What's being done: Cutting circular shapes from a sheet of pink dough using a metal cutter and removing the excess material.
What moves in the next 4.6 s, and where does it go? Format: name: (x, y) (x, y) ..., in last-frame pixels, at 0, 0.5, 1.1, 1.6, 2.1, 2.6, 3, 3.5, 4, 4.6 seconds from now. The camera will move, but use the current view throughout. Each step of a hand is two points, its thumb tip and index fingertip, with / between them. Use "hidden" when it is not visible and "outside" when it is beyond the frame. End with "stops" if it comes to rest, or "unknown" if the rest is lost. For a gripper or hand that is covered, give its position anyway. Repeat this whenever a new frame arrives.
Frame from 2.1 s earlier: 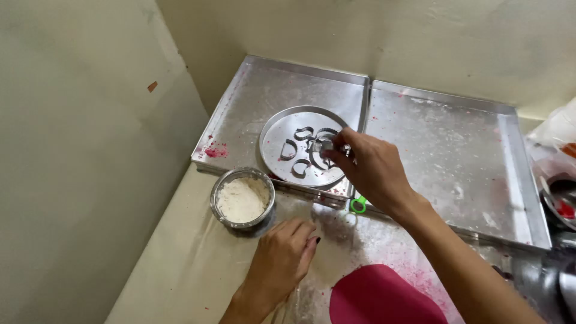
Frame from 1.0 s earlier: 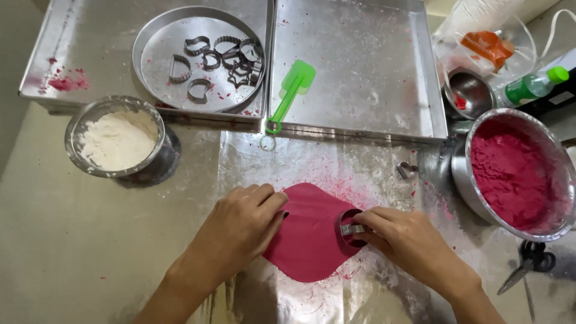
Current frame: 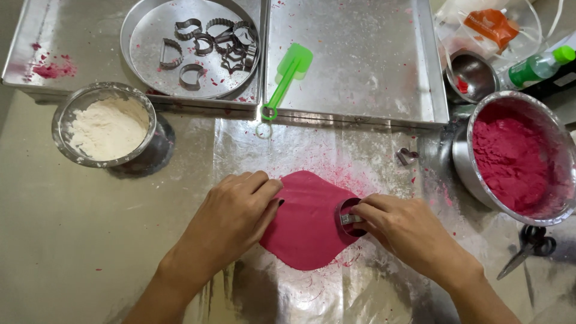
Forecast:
left hand: (277, 200)/(277, 196) (280, 203)/(280, 197) (279, 202)/(278, 198) (274, 201)/(278, 190) stops
right hand: (361, 228)/(352, 213) (373, 222)/(348, 213) (358, 231)/(351, 201) (361, 228)/(357, 216) (367, 224)/(359, 221) (363, 230)/(359, 218) (364, 224)/(356, 220) (368, 223)/(355, 220) (365, 222)/(356, 221) (365, 218)/(360, 223)

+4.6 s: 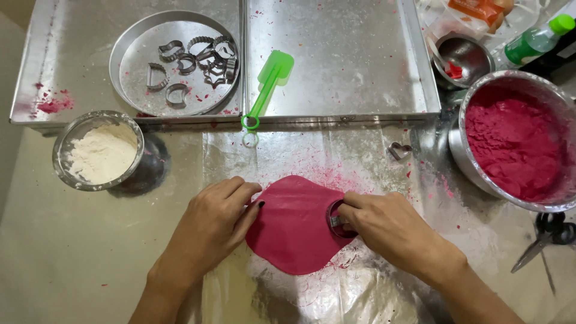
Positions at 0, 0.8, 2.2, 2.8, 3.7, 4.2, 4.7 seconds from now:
round metal ring cutter with handle: (342, 219) (343, 218) (368, 184) (337, 215) (136, 81) (195, 82) (181, 89)
left hand: (256, 205)/(260, 193) (257, 205)/(260, 196) (257, 204)/(260, 193) (328, 255)/(315, 189) (157, 95)/(113, 76) (160, 44)/(145, 34) (185, 66)/(176, 61)
right hand: (359, 217)/(354, 222) (358, 223)/(349, 218) (378, 191)/(372, 174) (343, 219)/(329, 209) (346, 198)/(336, 196) (342, 202)/(332, 203) (347, 202)/(338, 201)

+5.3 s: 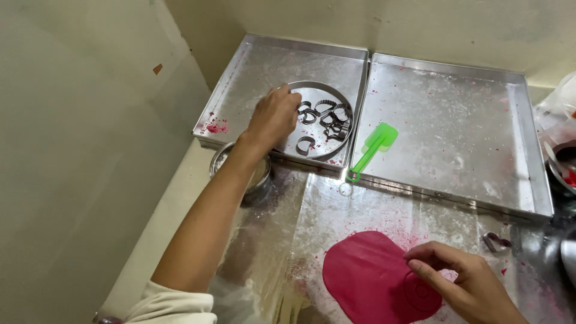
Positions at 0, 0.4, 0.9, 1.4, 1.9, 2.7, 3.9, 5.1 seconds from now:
round metal ring cutter with handle: (286, 131) (274, 127) stops
small heart-shaped metal cutter: (496, 242) (496, 242) (496, 242) (496, 242) (496, 242) (496, 242) (453, 227) (299, 133)
left hand: (293, 109)/(295, 113) (315, 117)/(323, 122) (341, 130)/(351, 111) (405, 275)/(393, 259) (398, 265)/(400, 254) (399, 262)/(401, 249) (360, 233)/(360, 227) (391, 266)/(397, 252)
right hand: (414, 264)/(406, 265) (418, 266)/(410, 264) (425, 268)/(416, 262) (413, 280)/(406, 251) (404, 269)/(408, 250) (403, 267)/(406, 251) (446, 235)/(460, 225) (408, 265)/(408, 250)

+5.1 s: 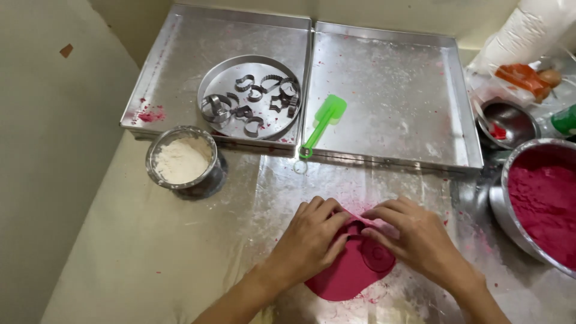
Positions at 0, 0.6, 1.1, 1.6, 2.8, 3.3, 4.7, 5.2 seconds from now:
small D-shaped metal cutter: (355, 227) (359, 227) (355, 227) (356, 228) (357, 228) (357, 228) (351, 249) (352, 249)
left hand: (348, 235)/(352, 221) (353, 230)/(356, 219) (348, 233)/(350, 225) (348, 233)/(350, 223) (350, 232)/(348, 227) (350, 230)/(345, 228) (349, 253)/(351, 239) (353, 252)/(349, 242)
right hand: (364, 231)/(363, 217) (362, 238)/(360, 220) (361, 237)/(361, 227) (362, 236)/(362, 225) (361, 235)/(362, 226) (361, 233)/(362, 226) (352, 259)/(354, 242) (353, 257)/(357, 243)

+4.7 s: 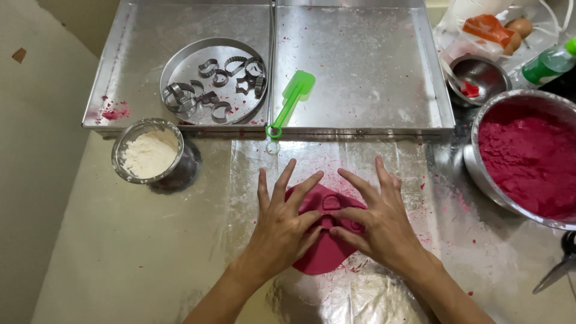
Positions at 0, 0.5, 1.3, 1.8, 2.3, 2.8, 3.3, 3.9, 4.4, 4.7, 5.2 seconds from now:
small D-shaped metal cutter: (327, 222) (327, 222) (327, 221) (329, 223) (335, 244) (334, 245) (335, 247) (334, 245) (336, 246) (325, 221) (309, 193)
left hand: (326, 227)/(326, 213) (329, 225)/(325, 216) (330, 223)/(321, 218) (336, 232)/(323, 226) (337, 248)/(327, 242) (336, 244)/(329, 244) (339, 247)/(326, 247) (335, 245)/(325, 247) (340, 252)/(328, 248) (325, 233)/(318, 216) (304, 200)/(302, 188)
right hand: (332, 232)/(333, 216) (332, 231)/(335, 217) (331, 228)/(333, 216) (334, 233)/(335, 218) (341, 252)/(343, 236) (339, 254)/(341, 239) (340, 253)/(340, 240) (340, 252)/(340, 238) (340, 254)/(342, 239) (330, 233)/(328, 209) (316, 197)/(316, 184)

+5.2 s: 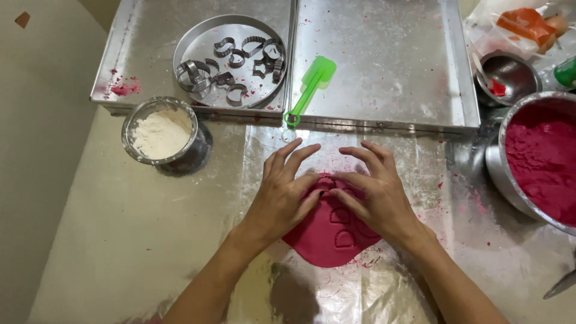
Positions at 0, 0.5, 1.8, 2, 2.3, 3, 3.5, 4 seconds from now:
small D-shaped metal cutter: (325, 184) (326, 186) (325, 188) (325, 186) (325, 187) (318, 205) stops
left hand: (320, 191)/(319, 179) (321, 192)/(320, 181) (322, 188)/(319, 183) (323, 187)/(319, 181) (323, 186)/(319, 182) (314, 210)/(309, 204) stops
right hand: (332, 188)/(333, 176) (330, 191)/(333, 179) (329, 193)/(334, 181) (328, 192)/(334, 179) (329, 192)/(333, 179) (323, 211)/(328, 198) stops

